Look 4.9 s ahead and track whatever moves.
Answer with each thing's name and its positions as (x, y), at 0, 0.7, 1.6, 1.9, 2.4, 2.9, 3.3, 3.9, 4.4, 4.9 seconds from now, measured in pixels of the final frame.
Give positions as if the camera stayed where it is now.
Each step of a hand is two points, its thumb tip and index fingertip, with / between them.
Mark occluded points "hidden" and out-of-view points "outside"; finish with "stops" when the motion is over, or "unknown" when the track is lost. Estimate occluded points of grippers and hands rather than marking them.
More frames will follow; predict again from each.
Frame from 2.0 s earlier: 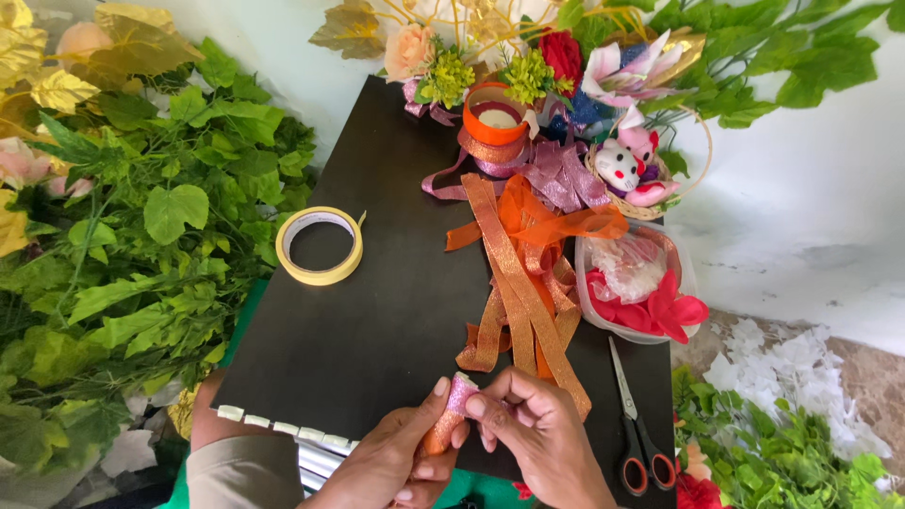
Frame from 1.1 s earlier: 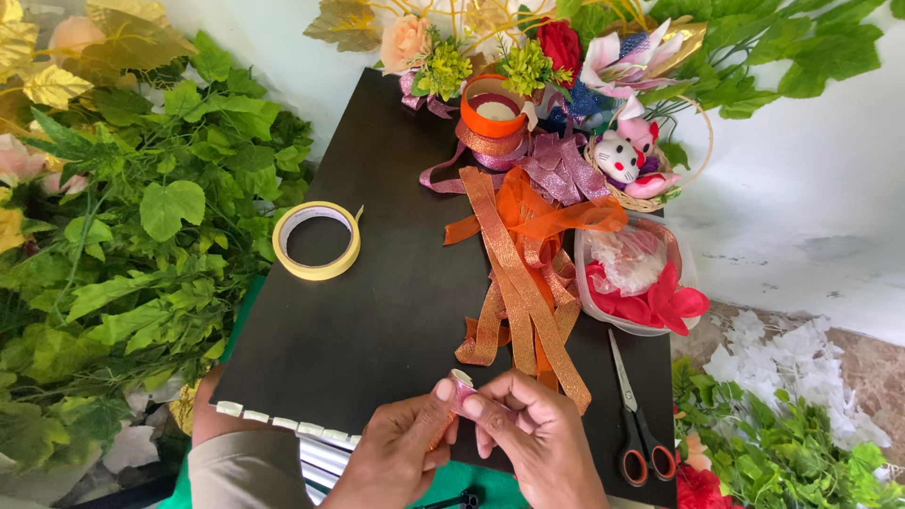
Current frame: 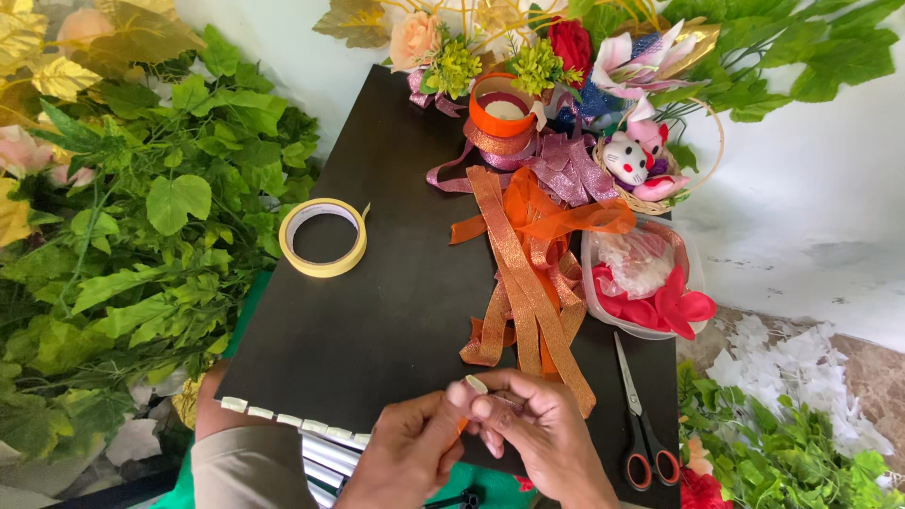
orange ribbon-wrapped stick: (441, 452) (429, 453) (434, 455) (429, 450) (428, 451) (427, 450) (428, 448) (437, 468) (434, 465) (357, 449)
pink glitter ribbon piece: (472, 396) (462, 392) (465, 389) (463, 394) (459, 390) (458, 394) (459, 397) (466, 403) (461, 394) (386, 370)
left hand: (459, 382)/(494, 445) (452, 367)/(450, 434) (453, 382)/(455, 436) (444, 375)/(447, 431) (447, 369)/(451, 440) (442, 373)/(447, 439) (446, 377)/(450, 441) (454, 382)/(475, 444) (458, 402)/(467, 441) (376, 375)/(397, 409)
right hand: (472, 401)/(458, 395) (471, 395)/(475, 415) (465, 397)/(462, 398) (473, 399)/(475, 417) (473, 395)/(473, 415) (471, 396)/(473, 414) (472, 399)/(479, 411) (474, 406)/(457, 403) (464, 400)/(466, 407) (430, 488)/(427, 483)

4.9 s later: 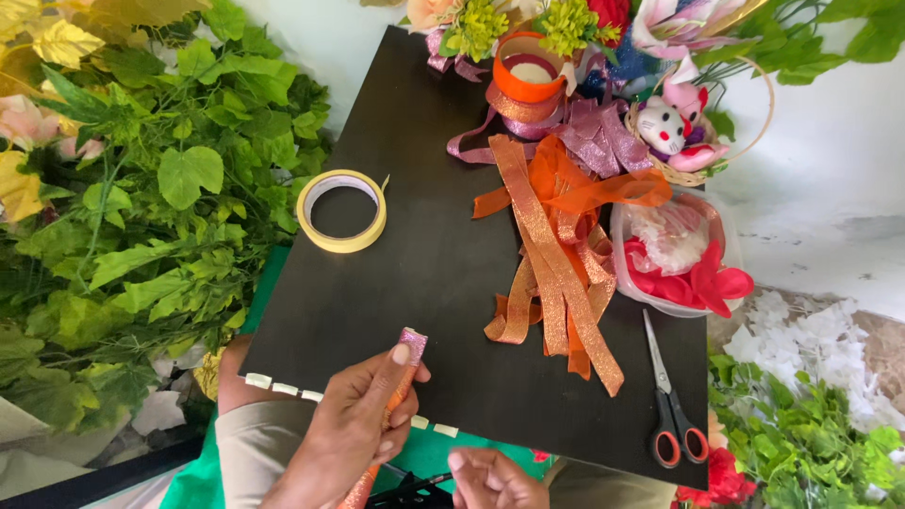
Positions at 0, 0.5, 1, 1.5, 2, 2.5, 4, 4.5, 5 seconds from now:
orange ribbon-wrapped stick: (385, 424) (392, 434) (449, 436) (460, 436) (467, 438) (468, 441) (461, 435) (429, 348) (424, 321)
pink glitter ribbon piece: (412, 345) (416, 357) (471, 367) (482, 366) (489, 369) (493, 373) (492, 377) (350, 245) (309, 266)
small piece of tape: (445, 430) (443, 428) (486, 387) (486, 376) (490, 380) (492, 384) (494, 378) (352, 243) (313, 265)
left hand: (402, 350)/(424, 385) (409, 363)/(430, 401) (465, 370)/(475, 413) (480, 373)/(489, 418) (483, 377)/(504, 415) (490, 386)/(494, 431) (486, 364)/(494, 420) (333, 247)/(387, 265) (240, 239)/(325, 209)
right hand: (454, 460)/(450, 456) (455, 429)/(446, 442) (497, 390)/(496, 399) (495, 380)/(499, 388) (498, 381)/(501, 394) (502, 390)/(494, 374) (509, 387)/(496, 401) (514, 447)/(481, 409) (528, 386)/(508, 385)

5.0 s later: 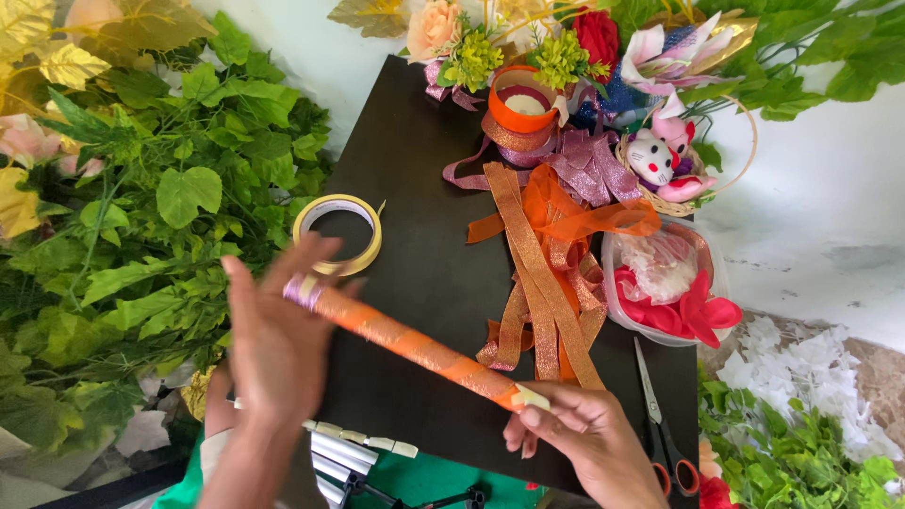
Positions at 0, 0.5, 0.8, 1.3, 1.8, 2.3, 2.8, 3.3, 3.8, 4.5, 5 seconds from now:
orange ribbon-wrapped stick: (414, 346) (431, 417) (412, 415) (407, 351) (424, 350) (427, 342) (426, 343) (430, 342) (428, 344) (428, 342) (436, 343)
pink glitter ribbon piece: (301, 291) (290, 458) (315, 466) hidden hidden hidden hidden hidden hidden hidden hidden
pink glitter ribbon piece: hidden hidden hidden hidden hidden hidden hidden (574, 172) (578, 180) (591, 157) (608, 147)
small piece of tape: (305, 290) (290, 458) hidden hidden hidden hidden hidden hidden hidden hidden hidden
left hand: (233, 266)/(319, 236) (438, 386)/(420, 377) (498, 337)/(493, 403) (441, 269)/(458, 309) (450, 273)/(466, 312) stops
right hand: (517, 415)/(498, 413) (566, 401)/(536, 377) (524, 357)/(488, 333) (596, 187)/(584, 184) (600, 150)/(605, 148) (612, 143)/(611, 141) (613, 148)/(610, 150) (574, 171)/(573, 168) (573, 174)/(578, 167) (590, 147)/(595, 139) (615, 153)/(612, 145)

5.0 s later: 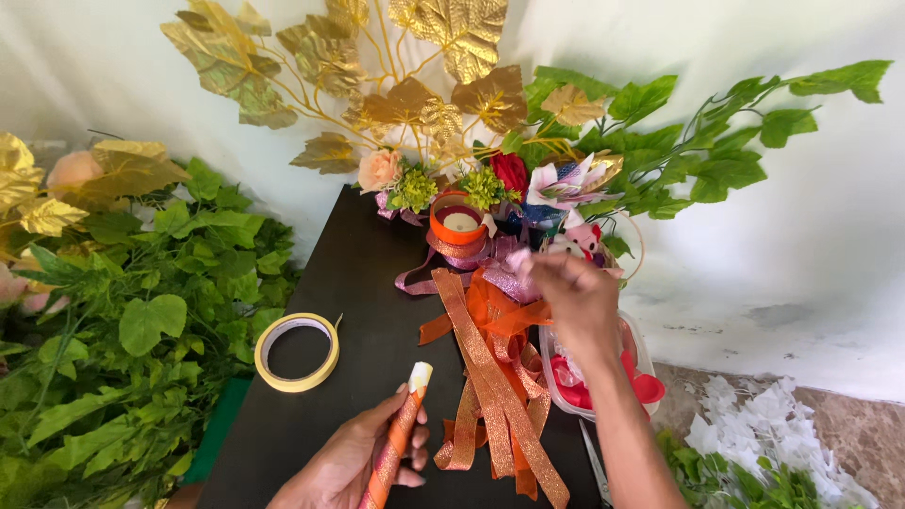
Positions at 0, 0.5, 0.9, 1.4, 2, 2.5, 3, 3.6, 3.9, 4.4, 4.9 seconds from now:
orange ribbon-wrapped stick: (392, 452) (393, 494) outside outside outside outside outside outside outside outside outside
pink glitter ribbon piece: (520, 264) (464, 468) (466, 490) (458, 506) outside outside outside outside outside outside outside
left hand: (406, 385)/(422, 423) (414, 419)/(435, 458) (428, 465)/(445, 508) (436, 483)/outside (448, 492)/outside (454, 496)/outside (448, 504)/outside outside outside outside outside
right hand: (526, 270)/(524, 262) (459, 450)/(461, 453) (460, 479)/(459, 471) (453, 495)/(460, 490) (457, 499)/(468, 493) (458, 501)/(475, 492) (455, 503)/(474, 495) outside/(451, 460) outside/(440, 506) outside/(423, 508) outside

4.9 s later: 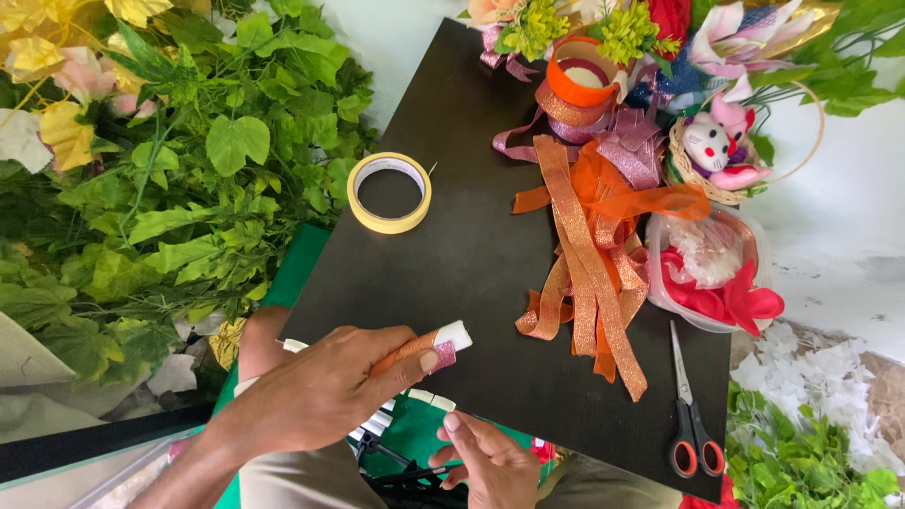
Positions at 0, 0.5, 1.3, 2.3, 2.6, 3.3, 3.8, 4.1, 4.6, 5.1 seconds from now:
orange ribbon-wrapped stick: (337, 389) (333, 398) (350, 385) (382, 360) (383, 360) stops
pink glitter ribbon piece: (181, 451) (176, 460) (209, 412) (270, 356) (270, 357) (269, 360) (271, 361) stops
pink glitter ribbon piece: (443, 356) (446, 366) (468, 371) (486, 376) (485, 377) (487, 376) (486, 373) (484, 373) (487, 376) (491, 381)
small piece of tape: (443, 403) (441, 404) (509, 408) (494, 352) (491, 351) (497, 357) (492, 358) (491, 354) (494, 357) (504, 344)
left hand: (434, 357)/(379, 387) (437, 366)/(384, 398) (466, 367)/(407, 394) (495, 361)/(452, 394) (494, 361)/(452, 394) (495, 365)/(455, 395) stops
right hand: (454, 412)/(448, 413) (447, 406)/(441, 414) (508, 413)/(510, 413) (492, 360)/(498, 362) (491, 366)/(497, 362) (488, 368)/(485, 362) (496, 373)/(477, 347) (492, 364)/(476, 347) (494, 365)/(479, 357) (491, 360)/(481, 363)

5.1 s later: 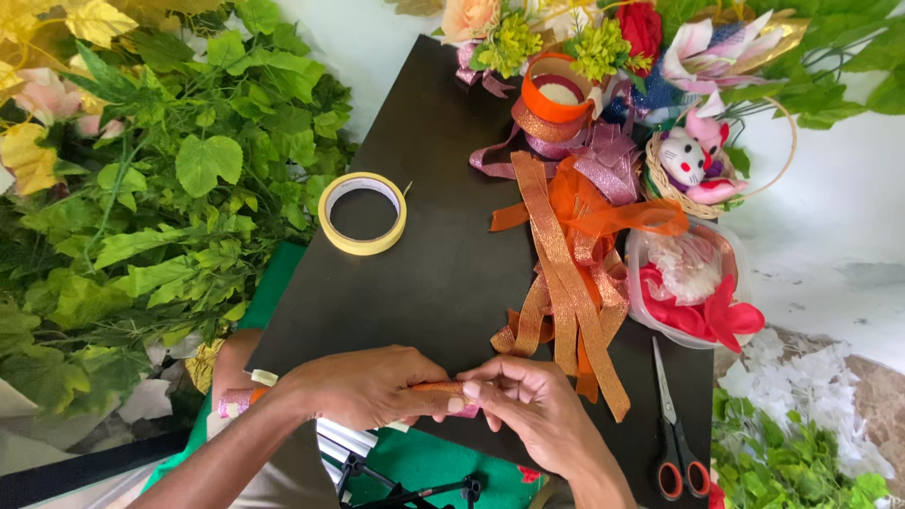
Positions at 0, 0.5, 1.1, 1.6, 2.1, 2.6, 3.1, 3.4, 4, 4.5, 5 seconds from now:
orange ribbon-wrapped stick: (358, 396) (411, 424) (452, 422) (455, 428) (469, 431) (470, 435) (468, 421) (468, 424) (472, 435) (468, 426) (457, 423)
pink glitter ribbon piece: (467, 407) (499, 378) (504, 370) (500, 377) (514, 379) (507, 375) (505, 367) (503, 367) (507, 376) (503, 370) (500, 362)
small piece of tape: (479, 369) (488, 354) (502, 350) hidden hidden hidden hidden hidden hidden hidden hidden
left hand: (470, 397)/(428, 425) (489, 357)/(469, 404) (496, 339)/(478, 414) (489, 348)/(470, 424) (503, 351)/(490, 437) (509, 382)/(511, 413) (492, 357)/(492, 404) (490, 354)/(498, 407) (498, 362)/(509, 422) (492, 356)/(490, 408) (490, 343)/(485, 400)
right hand: (467, 385)/(458, 387) (496, 396)/(500, 409) (520, 384)/(521, 404) (513, 385)/(517, 402) (528, 385)/(506, 391) (518, 384)/(509, 395) (516, 374)/(515, 394) (512, 376)/(516, 394) (515, 383)/(502, 395) (509, 379)/(512, 396) (508, 367)/(504, 382)

